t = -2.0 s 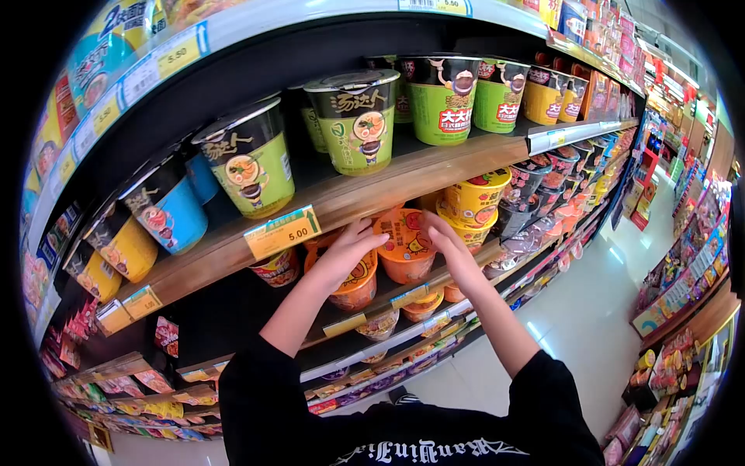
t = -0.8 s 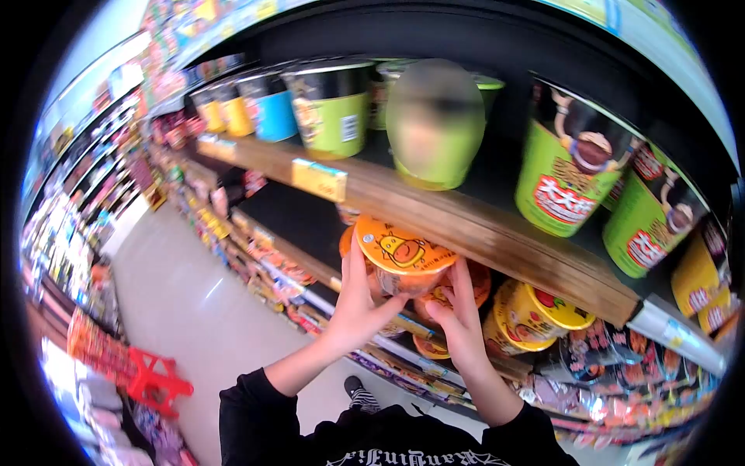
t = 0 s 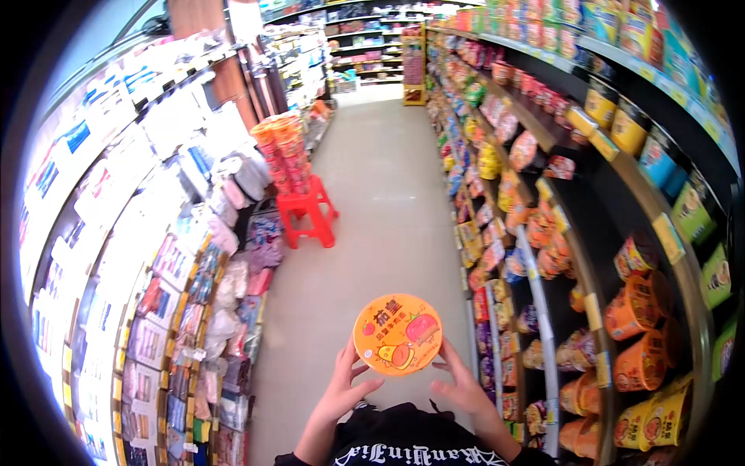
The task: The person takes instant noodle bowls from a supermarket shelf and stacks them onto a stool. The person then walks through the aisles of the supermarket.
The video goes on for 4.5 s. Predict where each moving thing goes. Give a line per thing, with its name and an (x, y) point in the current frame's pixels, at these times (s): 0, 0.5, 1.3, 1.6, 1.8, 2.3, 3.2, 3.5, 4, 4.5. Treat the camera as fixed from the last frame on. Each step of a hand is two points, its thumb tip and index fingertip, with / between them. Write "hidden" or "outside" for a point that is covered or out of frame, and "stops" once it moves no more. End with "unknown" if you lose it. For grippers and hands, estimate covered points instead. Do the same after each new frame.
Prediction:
orange instant noodle bowl: (398, 334) (277, 337) (254, 238) (278, 212) (285, 209) (258, 174) (246, 153) (263, 135) (269, 127) (265, 107)
left hand: (380, 382)/(356, 333) (252, 384)/(234, 344) (232, 266)/(221, 244) (255, 230)/(249, 216) (259, 221)/(256, 210) (234, 183)/(233, 172) (231, 158)/(229, 152) (247, 139)/(246, 134) (252, 129)/(253, 125) (247, 103)/(254, 105)
right hand: (428, 385)/(441, 335) (285, 356)/(294, 315) (263, 233)/(265, 210) (287, 200)/(288, 184) (295, 198)/(298, 187) (263, 163)/(268, 154) (249, 139)/(252, 134) (266, 122)/(269, 118) (272, 116)/(276, 113) (268, 98)/(272, 99)

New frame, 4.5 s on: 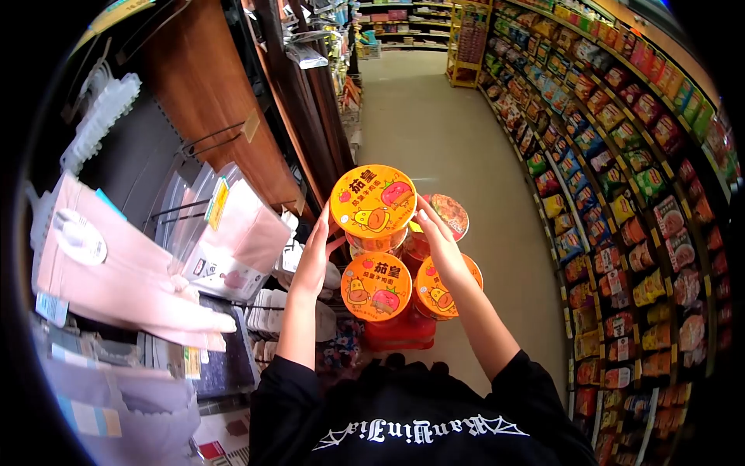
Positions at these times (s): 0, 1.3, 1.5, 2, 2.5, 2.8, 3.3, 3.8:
left hand: (319, 217)/(332, 198) (346, 256)/(325, 223) (447, 315)/(447, 280) (592, 423)/(600, 411) outside outside (661, 451)/(663, 450) unknown
right hand: (421, 210)/(416, 195) (504, 271)/(490, 252) (566, 352)/(553, 335) outside outside outside unknown

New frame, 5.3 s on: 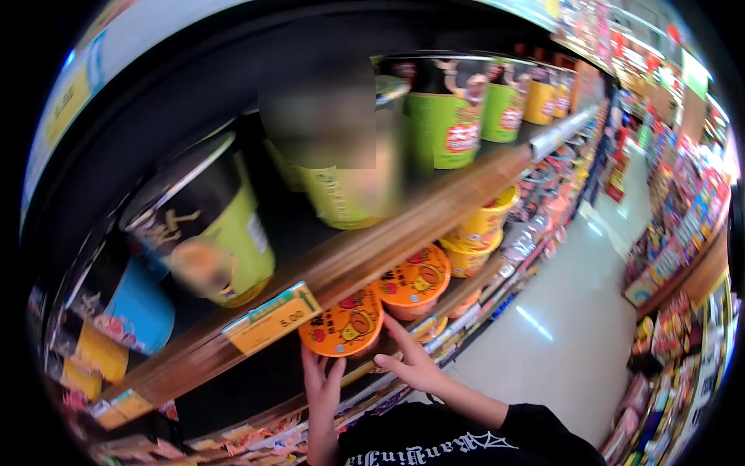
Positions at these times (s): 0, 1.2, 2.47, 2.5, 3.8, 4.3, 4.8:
orange instant noodle bowl: (341, 324) outside hidden hidden hidden hidden hidden
left hand: (342, 359)/(311, 331) outside unknown
right hand: (374, 360)/(384, 312) outside unknown

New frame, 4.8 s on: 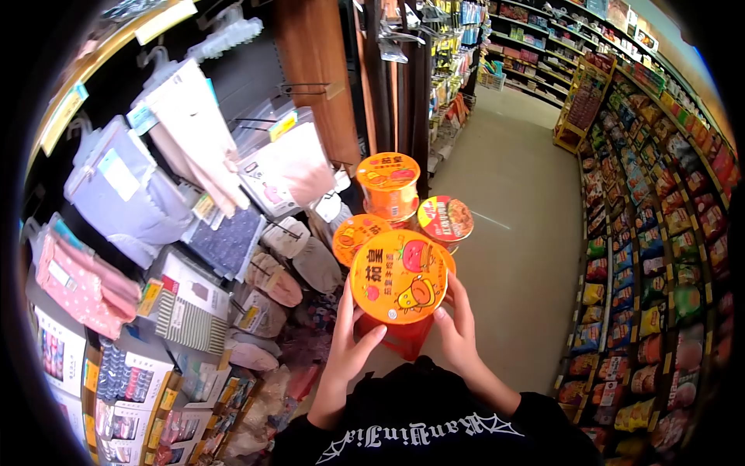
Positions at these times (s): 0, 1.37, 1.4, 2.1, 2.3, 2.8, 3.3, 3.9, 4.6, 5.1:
orange instant noodle bowl: (399, 278) (456, 201) (456, 201) (454, 201) (454, 201) (454, 201) (454, 201) hidden hidden hidden
left hand: (384, 328)/(353, 275) (421, 212)/(417, 192) (420, 212)/(417, 192) (421, 242)/(419, 205) (448, 275)/(441, 218) (513, 458)/(538, 406) outside unknown
right hand: (434, 310)/(446, 274) (470, 211)/(487, 202) (470, 211)/(487, 203) (495, 247)/(515, 242) (527, 303)/(548, 298) outside outside unknown

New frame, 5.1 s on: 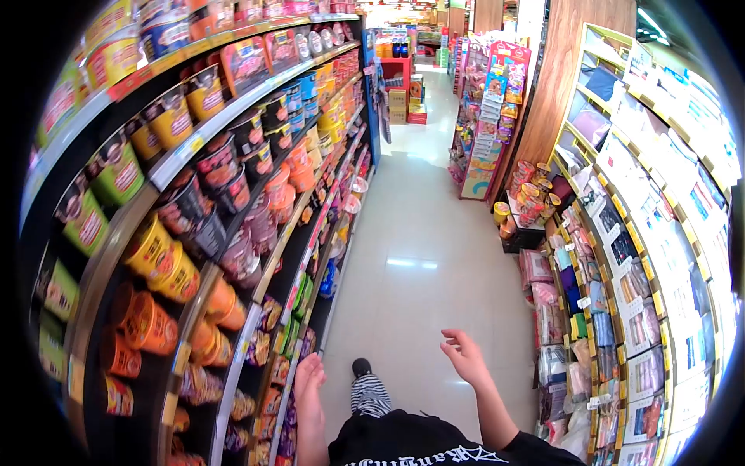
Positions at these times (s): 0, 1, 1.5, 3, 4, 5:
left hand: (318, 371)/(314, 354) (353, 144)/(352, 142) (360, 112)/(359, 112) (405, 66)/(405, 66) (422, 61)/(422, 62) (460, 59)/(461, 59)
right hand: (442, 346)/(444, 333) (456, 173)/(463, 171) (420, 114)/(425, 110) (440, 76)/(444, 77) (447, 64)/(450, 64) (488, 73)/(492, 74)

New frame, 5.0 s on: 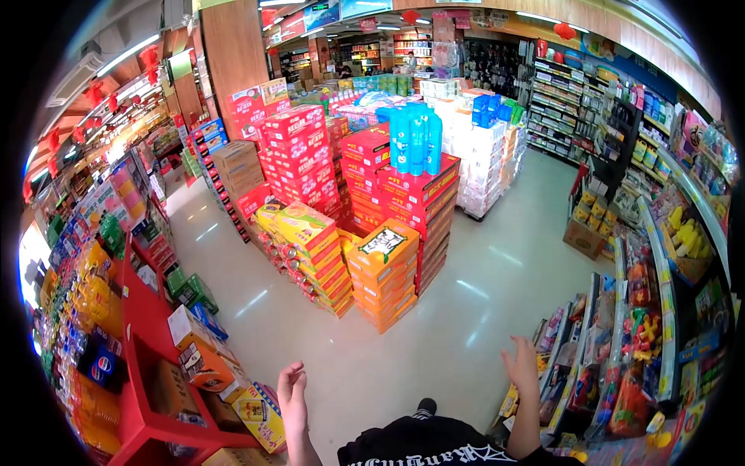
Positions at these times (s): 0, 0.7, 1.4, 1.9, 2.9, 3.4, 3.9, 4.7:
left hand: (305, 379)/(303, 366) (375, 262)/(369, 253) (418, 190)/(414, 183) (463, 169)/(456, 164) unknown
right hand: (502, 355)/(513, 340) (498, 281)/(503, 274) (488, 238)/(494, 239) (518, 194)/(522, 195) (540, 167)/(544, 171) (558, 166)/(562, 169) (563, 146)/(563, 149) unknown

